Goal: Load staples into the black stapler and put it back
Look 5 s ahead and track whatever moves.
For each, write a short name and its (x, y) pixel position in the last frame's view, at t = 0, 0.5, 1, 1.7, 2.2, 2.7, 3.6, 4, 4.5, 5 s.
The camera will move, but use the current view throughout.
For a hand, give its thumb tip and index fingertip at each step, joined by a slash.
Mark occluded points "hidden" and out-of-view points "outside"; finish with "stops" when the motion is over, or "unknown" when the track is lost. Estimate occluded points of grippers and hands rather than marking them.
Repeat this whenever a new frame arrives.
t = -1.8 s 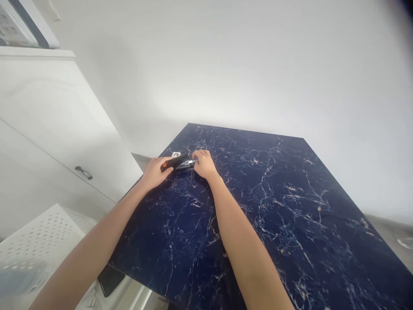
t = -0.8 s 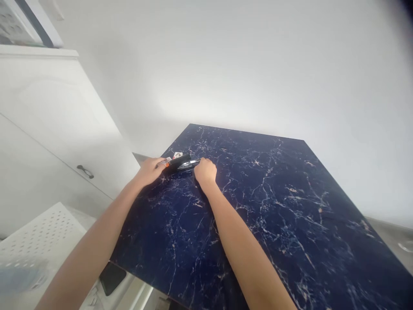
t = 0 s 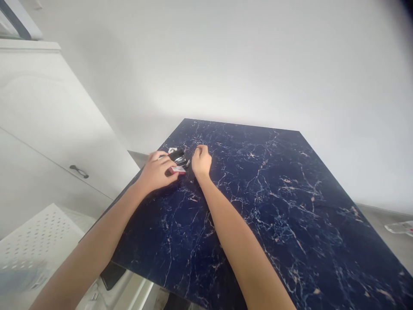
black stapler: (176, 158) (176, 158) (176, 158) (176, 158) (176, 158) (176, 158) (180, 163) (210, 190) (224, 204) (223, 200)
red and white staple box: (179, 170) (183, 169) (183, 169) (183, 169) (183, 169) (183, 169) (185, 173) (211, 204) (219, 220) (219, 220)
red and white staple box: (158, 162) (160, 163) (160, 163) (160, 163) (160, 163) (160, 163) hidden hidden (214, 195) (216, 189)
small white box with a black picture: (172, 150) (172, 150) (172, 150) (172, 150) (172, 150) (172, 150) (201, 166) (218, 175) (229, 186) (229, 186)
silver strip of staples: (188, 163) (188, 163) (188, 163) (188, 163) (188, 163) (188, 163) (194, 165) (208, 182) (238, 217) (238, 217)
left hand: (175, 171)/(175, 167) (213, 192)/(219, 188) unknown
right hand: (199, 151)/(197, 148) (218, 188)/(214, 178) (217, 215)/(214, 193) (217, 216)/(213, 194) (217, 216)/(214, 194) (219, 214)/(216, 192) (223, 206)/(217, 198) (238, 196)/(231, 192) (246, 207)/(238, 199) (270, 206)/(261, 201)

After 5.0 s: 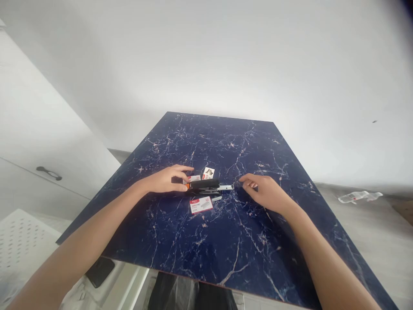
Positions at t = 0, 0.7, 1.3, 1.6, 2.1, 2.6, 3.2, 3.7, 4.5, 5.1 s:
black stapler: (204, 186) (206, 185) (206, 185) (205, 185) (206, 184) (206, 185) (206, 185) (206, 185) (224, 180) (223, 181)
red and white staple box: (201, 204) (201, 204) (201, 204) (201, 204) (201, 204) (201, 204) (201, 204) (201, 204) (197, 190) (207, 189)
silver strip of staples: (217, 199) (216, 200) (220, 203) (231, 186) (228, 190) (227, 190) hidden hidden hidden hidden
left hand: (187, 190)/(192, 185) (191, 189)/(193, 180) (192, 189)/(193, 180) (192, 189)/(194, 180) (193, 189)/(195, 179) (192, 189)/(195, 180) (193, 189)/(195, 180) (195, 192)/(199, 181) (199, 200)/(207, 186) (205, 196)/(209, 187)
right hand: (244, 187)/(238, 184) (223, 198)/(220, 198) (225, 202)/(223, 203) (237, 189)/(235, 187) (234, 191)/(233, 190) (232, 192)/(233, 191) (233, 194)/(235, 193) (212, 212)/(220, 208) (222, 193)/(230, 191) (222, 194)/(230, 195)

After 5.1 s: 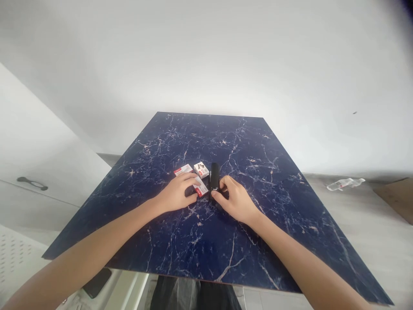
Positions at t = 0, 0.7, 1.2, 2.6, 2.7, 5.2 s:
black stapler: (214, 178) (213, 181) (214, 181) (216, 178) (225, 174) (296, 165)
red and white staple box: (200, 187) (202, 193) (202, 193) (204, 194) (214, 189) (283, 175)
red and white staple box: (183, 171) (185, 173) (200, 185) (207, 185) (216, 182) (283, 170)
small white box with a black picture: (201, 170) (201, 170) (201, 170) (209, 172) (217, 168) (276, 159)
left hand: (199, 195)/(202, 185) (183, 180)/(191, 172) (197, 197)/(197, 183) (202, 206)/(207, 166) (213, 200)/(216, 161) (240, 191)/(233, 190)
right hand: (215, 191)/(223, 192) (214, 194)/(223, 195) (214, 194)/(223, 195) (215, 193)/(218, 171) (224, 187)/(226, 165) (179, 223)/(188, 202)

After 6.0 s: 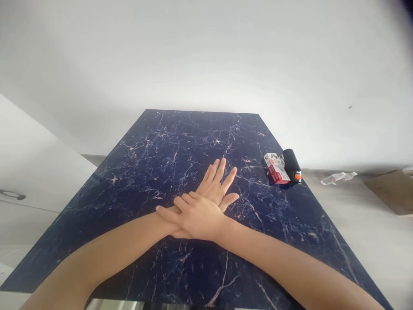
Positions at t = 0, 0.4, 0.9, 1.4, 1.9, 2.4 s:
black stapler: (292, 165) (292, 165) (292, 165) (292, 165) (292, 165) (267, 163)
red and white staple box: (279, 177) (279, 177) (279, 177) (279, 177) (279, 177) (254, 175)
red and white staple box: (278, 171) (278, 171) (278, 171) (278, 171) (278, 171) (254, 169)
small white box with a black picture: (271, 159) (271, 159) (271, 159) (271, 159) (271, 159) (248, 157)
left hand: (240, 196)/(238, 169) (234, 203)/(239, 183) (234, 197)/(235, 178) (231, 195)/(234, 181) (232, 191)/(233, 179) (212, 180)/(215, 173)
right hand: (167, 236)/(158, 208) (170, 235)/(164, 210) (169, 233)/(164, 211) (171, 235)/(170, 210) (274, 148)/(285, 143) (254, 159)/(258, 161)

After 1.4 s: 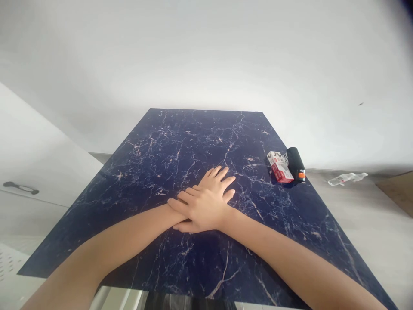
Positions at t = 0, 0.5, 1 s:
black stapler: (296, 164) (296, 164) (269, 161)
red and white staple box: (282, 176) (282, 176) (256, 173)
red and white staple box: (282, 170) (282, 170) (256, 167)
small white box with a black picture: (274, 158) (274, 158) (250, 155)
left hand: (232, 192)/(235, 178) (234, 189)/(234, 177) (213, 177)/(217, 170)
right hand: (173, 230)/(172, 206) (276, 145)/(288, 141) (256, 157)/(260, 159)

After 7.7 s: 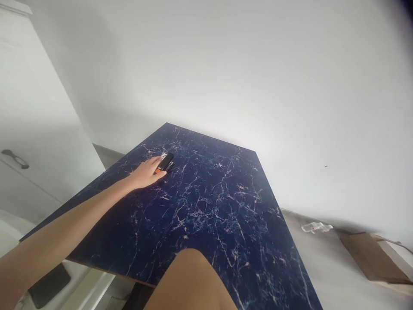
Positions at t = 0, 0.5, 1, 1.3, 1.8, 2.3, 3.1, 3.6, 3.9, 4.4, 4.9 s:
black stapler: (165, 164) (164, 165) (164, 165) (166, 163) (168, 161) (166, 163) (168, 161) (166, 162) (166, 163) (183, 177) (206, 193)
red and white staple box: hidden hidden hidden hidden hidden hidden (164, 172) (164, 173) (165, 173) (180, 190) (193, 205)
red and white staple box: hidden hidden (153, 169) (153, 166) (152, 162) (148, 163) (150, 161) (151, 160) hidden hidden hidden
small white box with a black picture: (163, 157) (163, 157) (163, 157) (162, 156) (162, 156) (162, 155) (162, 155) (162, 155) (162, 155) (185, 169) (207, 185)
left hand: (167, 172)/(166, 160) (167, 172)/(166, 160) (162, 177)/(164, 161) (160, 172)/(163, 163) (157, 167)/(162, 162) (156, 167)/(156, 161) (163, 180)/(171, 171) (155, 162)/(157, 157) (161, 170)/(162, 156) (179, 184)/(184, 173) (193, 191)/(197, 186)

